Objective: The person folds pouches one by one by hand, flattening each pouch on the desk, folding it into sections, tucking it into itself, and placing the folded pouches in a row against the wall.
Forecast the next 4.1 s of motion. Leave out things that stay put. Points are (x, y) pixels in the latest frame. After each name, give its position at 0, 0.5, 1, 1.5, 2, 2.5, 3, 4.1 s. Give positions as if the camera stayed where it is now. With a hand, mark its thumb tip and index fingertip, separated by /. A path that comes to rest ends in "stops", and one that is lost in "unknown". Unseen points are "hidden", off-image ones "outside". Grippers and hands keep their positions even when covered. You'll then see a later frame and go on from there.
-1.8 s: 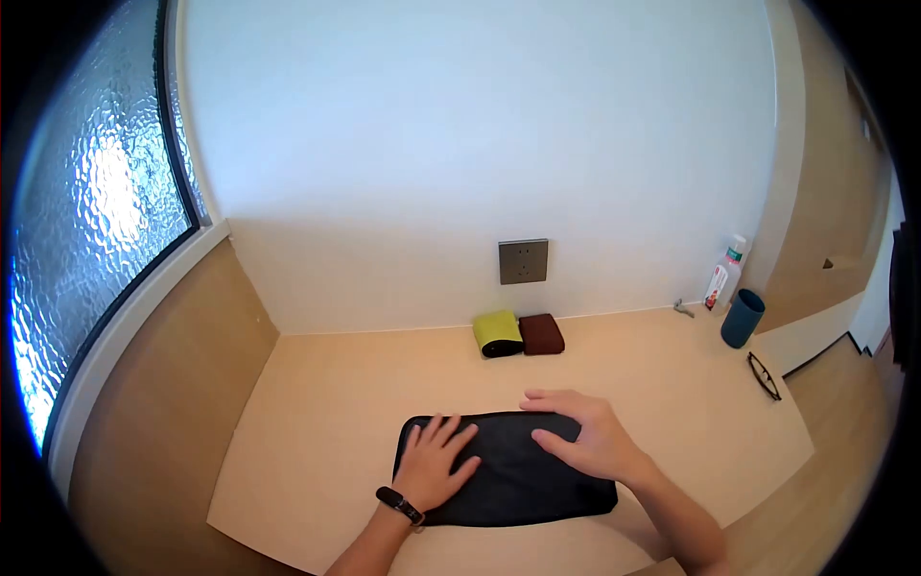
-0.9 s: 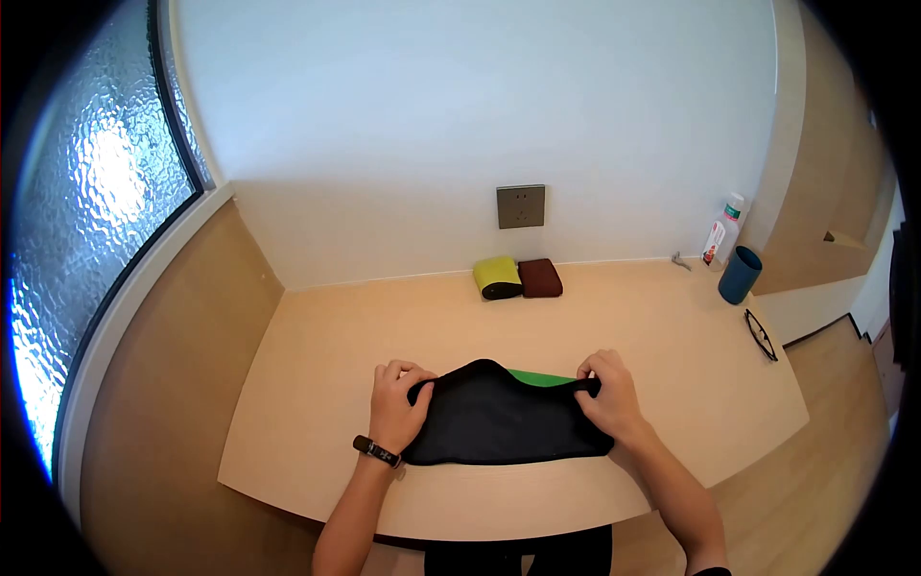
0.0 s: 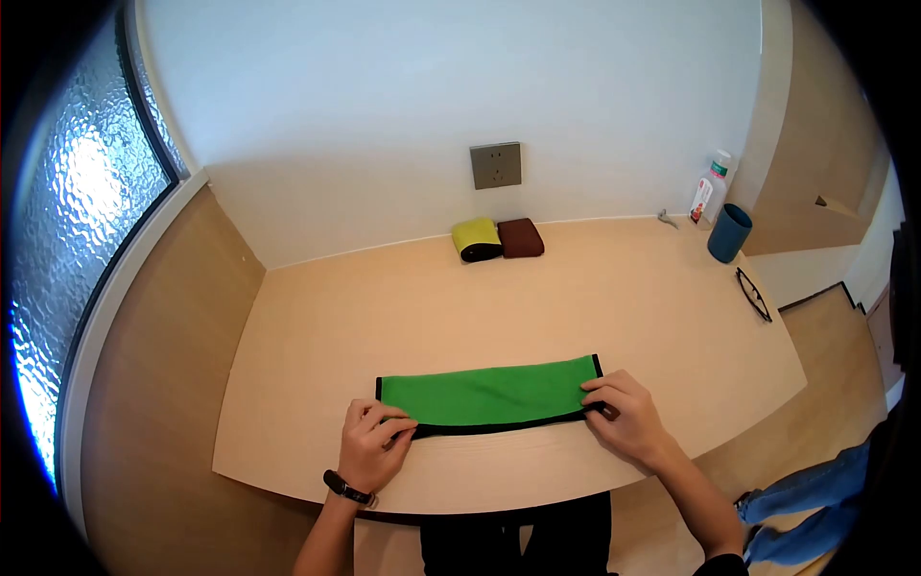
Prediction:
green and black cloth pouch: (489, 397) (494, 399) (493, 400) (509, 382) (512, 363) (510, 348) stops
left hand: (405, 428)/(408, 424) (420, 437)/(418, 431) (419, 439)/(419, 432) (439, 420)/(435, 419) (486, 378)/(474, 333) (479, 380)/(470, 330) (481, 387)/(482, 373) (466, 365)/(460, 330)
right hand: (592, 409)/(590, 401) (599, 409)/(597, 402) (597, 422)/(599, 412) (616, 394)/(617, 387) (518, 375)/(514, 333) (538, 347)/(539, 311) (539, 348)/(539, 312) (553, 338)/(558, 305)

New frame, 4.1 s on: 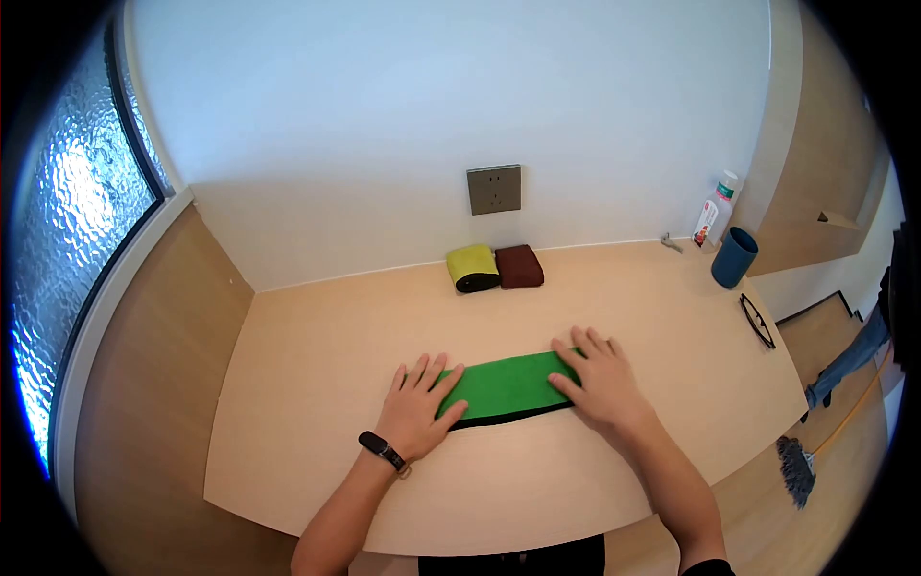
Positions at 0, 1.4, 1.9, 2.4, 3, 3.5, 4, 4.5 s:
green and black cloth pouch: (508, 387) (516, 390) (533, 385) stops
left hand: (462, 406)/(456, 368) (439, 442)/(426, 415) (453, 425)/(448, 416) (448, 422)/(448, 420) (451, 422)/(454, 416) (464, 420)/(459, 376) (478, 436)/(457, 372) (464, 419)/(457, 371)
right hand: (554, 377)/(559, 341) (602, 337)/(605, 329) (546, 379)/(547, 366) (501, 420)/(501, 412) (504, 419)/(508, 414) (502, 421)/(499, 397) (508, 415)/(503, 373) (510, 418)/(505, 374)

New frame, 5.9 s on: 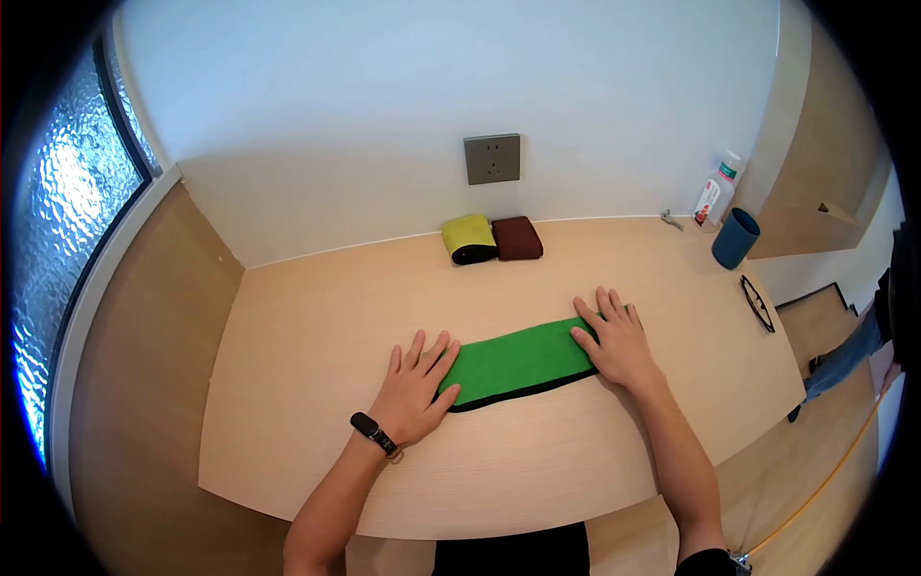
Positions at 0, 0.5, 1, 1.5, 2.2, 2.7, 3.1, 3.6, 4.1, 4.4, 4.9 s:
green and black cloth pouch: (521, 361) (508, 361) (508, 360) (508, 361) (520, 368) (538, 416) (539, 418) (536, 426) (533, 431) stops
left hand: (451, 386)/(453, 344) (417, 388)/(451, 364) (449, 384)/(464, 355) (455, 386)/(464, 358) (447, 376)/(447, 363) (491, 429)/(503, 403) (491, 425)/(511, 401) stops

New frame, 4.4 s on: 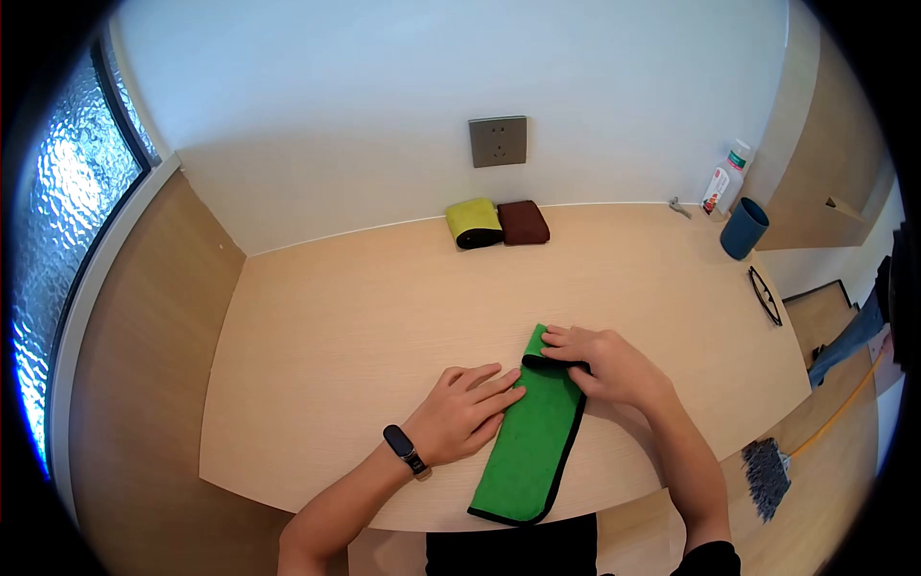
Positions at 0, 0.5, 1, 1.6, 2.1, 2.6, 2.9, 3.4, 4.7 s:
left hand: (496, 416)/(520, 390) (497, 416)/(521, 390) (499, 417)/(522, 390) (496, 415)/(521, 390) (498, 415)/(523, 390) (499, 416)/(523, 390) (497, 416)/(522, 389) (498, 417)/(520, 391) (497, 426)/(528, 410)
right hand: (576, 371)/(545, 349) (566, 387)/(549, 364) (544, 376)/(536, 340) (544, 375)/(545, 360) (541, 380)/(542, 369) (528, 381)/(519, 337) (541, 376)/(542, 362) (535, 376)/(537, 364) (568, 354)/(574, 343)

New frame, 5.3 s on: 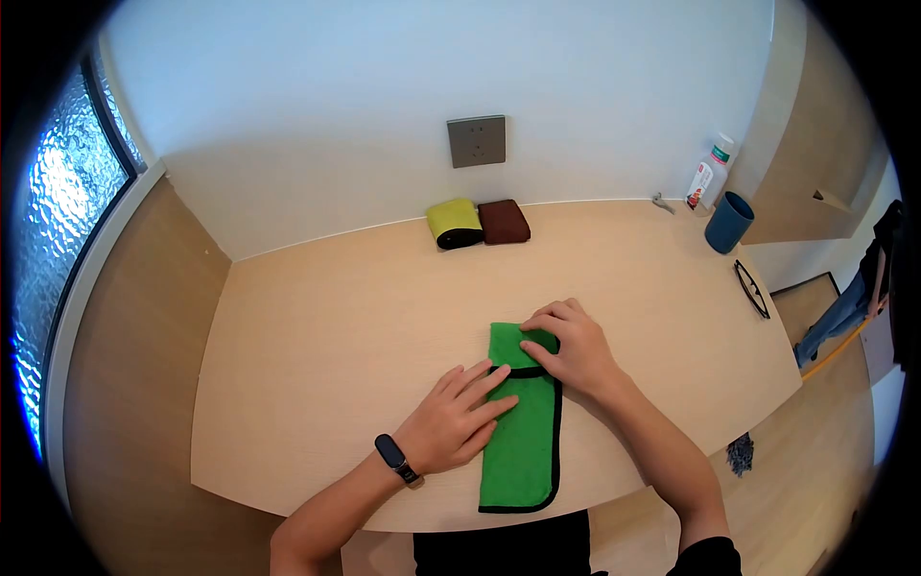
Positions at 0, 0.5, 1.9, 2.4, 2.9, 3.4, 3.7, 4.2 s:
green and black cloth pouch: (522, 415) (521, 415) (518, 394) (517, 399) (517, 378) (517, 371) stops
left hand: (490, 423)/(511, 400) (487, 420)/(503, 389) (486, 411)/(500, 385) (493, 433)/(502, 426) (489, 440)/(494, 407) (492, 420)/(496, 391) (488, 415)/(488, 365) (491, 417)/(495, 385)
right hand: (527, 344)/(528, 328) (522, 374)/(516, 339) (516, 392)/(511, 366) (522, 492)/(513, 471) (513, 425)/(503, 407) (520, 404)/(517, 391) (522, 382)/(521, 370) (523, 378)/(524, 366)

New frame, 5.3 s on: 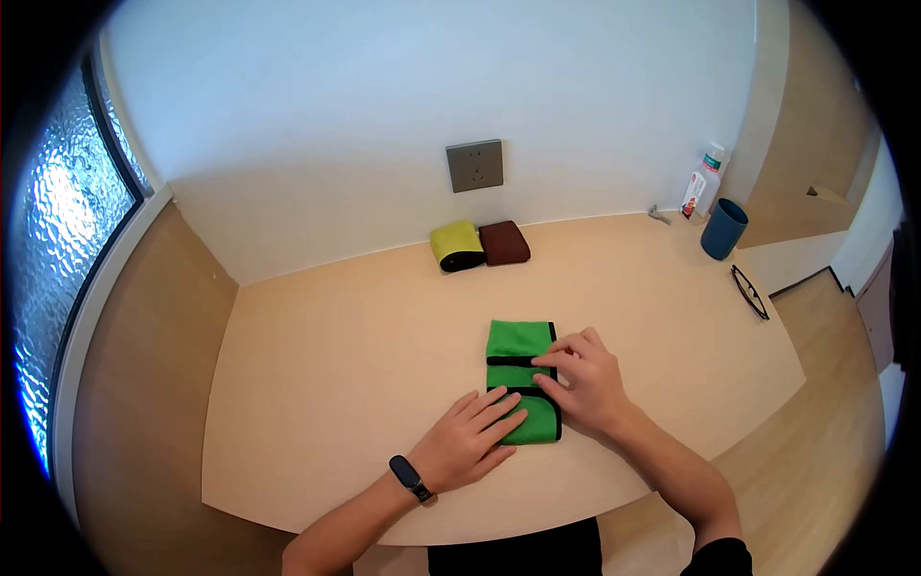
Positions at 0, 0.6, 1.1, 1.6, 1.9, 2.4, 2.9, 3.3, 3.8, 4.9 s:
right hand: (539, 381)/(539, 368) (533, 359)/(537, 352) (534, 368)/(537, 360) (514, 383)/(506, 350) (525, 377)/(514, 355) (536, 383)/(537, 374) (542, 389)/(546, 386) (540, 400)/(539, 381) (541, 422)/(520, 401) (531, 366)/(530, 353)

